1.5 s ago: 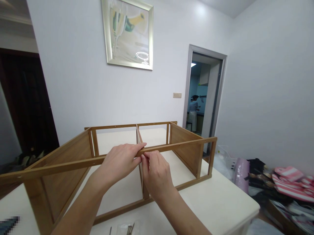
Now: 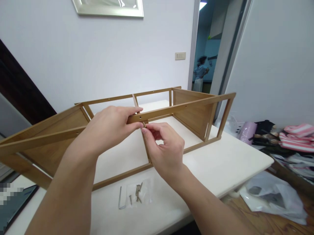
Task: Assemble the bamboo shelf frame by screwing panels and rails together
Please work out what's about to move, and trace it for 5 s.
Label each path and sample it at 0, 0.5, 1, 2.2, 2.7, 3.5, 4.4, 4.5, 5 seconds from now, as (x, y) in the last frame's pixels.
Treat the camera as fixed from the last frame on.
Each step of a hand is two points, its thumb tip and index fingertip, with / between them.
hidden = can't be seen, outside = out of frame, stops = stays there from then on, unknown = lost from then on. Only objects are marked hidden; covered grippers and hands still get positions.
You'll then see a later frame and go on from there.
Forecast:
small brass screw: (144, 125) (141, 120) (139, 118) (142, 119) (141, 117) (143, 117) hidden hidden hidden
left hand: (141, 122)/(143, 112) (140, 121)/(143, 111) (138, 120)/(144, 116) (135, 120)/(144, 110) stops
right hand: (147, 127)/(145, 128) (144, 122)/(142, 122) (143, 120)/(140, 119) (139, 123)/(147, 132) (142, 118)/(139, 121) (140, 118)/(144, 124) (141, 117)/(142, 122) (140, 117)/(143, 123) (142, 118)/(140, 121)

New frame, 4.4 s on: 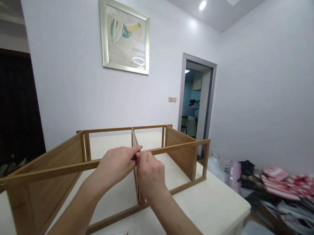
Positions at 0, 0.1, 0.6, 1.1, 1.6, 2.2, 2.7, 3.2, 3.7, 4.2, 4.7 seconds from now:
left hand: (133, 158)/(143, 150) (133, 157)/(143, 149) (134, 156)/(142, 150) (132, 160)/(137, 151) outside outside outside/(106, 234) (141, 187)/(134, 176) (144, 186)/(137, 184) (143, 186)/(139, 188) (141, 186)/(138, 190)
right hand: (140, 156)/(139, 160) (139, 155)/(140, 161) (141, 157)/(139, 159) (139, 157)/(140, 155) (146, 184)/(150, 174) (152, 201)/(155, 190) (149, 200)/(148, 198) (150, 200)/(149, 200) (142, 166)/(143, 162) (141, 158)/(139, 155) (140, 157)/(138, 157)

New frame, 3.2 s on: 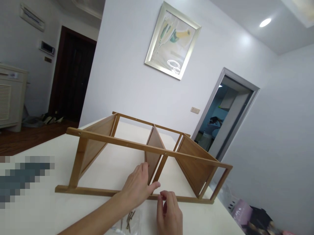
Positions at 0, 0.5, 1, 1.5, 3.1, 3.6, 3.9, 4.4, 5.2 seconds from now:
silver L-shaped hex key: (114, 214) (114, 214) hidden hidden (127, 206) (154, 195) (172, 168) (169, 161) (169, 162)
left hand: (155, 181)/(149, 168) (155, 181)/(149, 176) (154, 181)/(151, 180) (154, 180)/(150, 182) (154, 186)/(147, 186) (154, 185)/(147, 186) (154, 183)/(148, 186) (153, 183)/(148, 188) (164, 154)/(171, 144)
right hand: (161, 196)/(159, 195) (167, 163)/(170, 160) (166, 156)/(166, 153) (166, 155)/(165, 154) (135, 208)/(129, 215) (163, 200)/(154, 204) (181, 179)/(174, 178) (176, 169)/(171, 170) (174, 170)/(169, 168)

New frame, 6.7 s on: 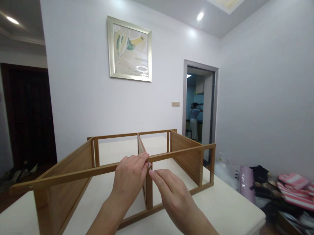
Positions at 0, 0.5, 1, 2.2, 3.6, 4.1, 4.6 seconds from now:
right hand: (158, 183)/(148, 171) (152, 178)/(147, 173) (152, 164)/(156, 173) (153, 177)/(148, 177) (149, 178)/(148, 173) (150, 170)/(150, 176) (150, 169)/(149, 175)

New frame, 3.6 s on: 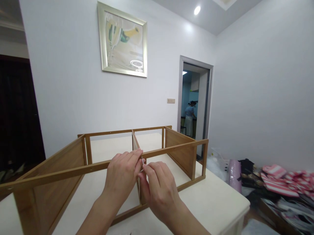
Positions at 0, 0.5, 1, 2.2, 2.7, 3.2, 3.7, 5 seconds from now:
right hand: (142, 174)/(141, 169) (143, 166)/(143, 172) (143, 165)/(142, 171) (148, 165)/(144, 171) (147, 171)/(148, 170) (145, 170)/(146, 178) (144, 164)/(148, 180) (142, 164)/(142, 165)

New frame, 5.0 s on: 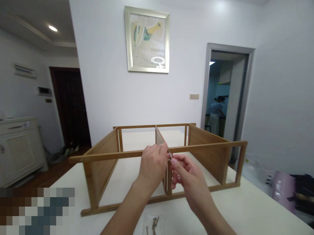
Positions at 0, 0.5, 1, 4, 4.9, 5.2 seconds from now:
silver L-shaped hex key: (171, 156) (169, 156) (168, 154) hidden outside outside
right hand: (172, 158)/(171, 160) (167, 162)/(170, 163) (172, 154)/(174, 167) (170, 222)/(165, 218) (187, 201)/(179, 187) (187, 201)/(175, 193)

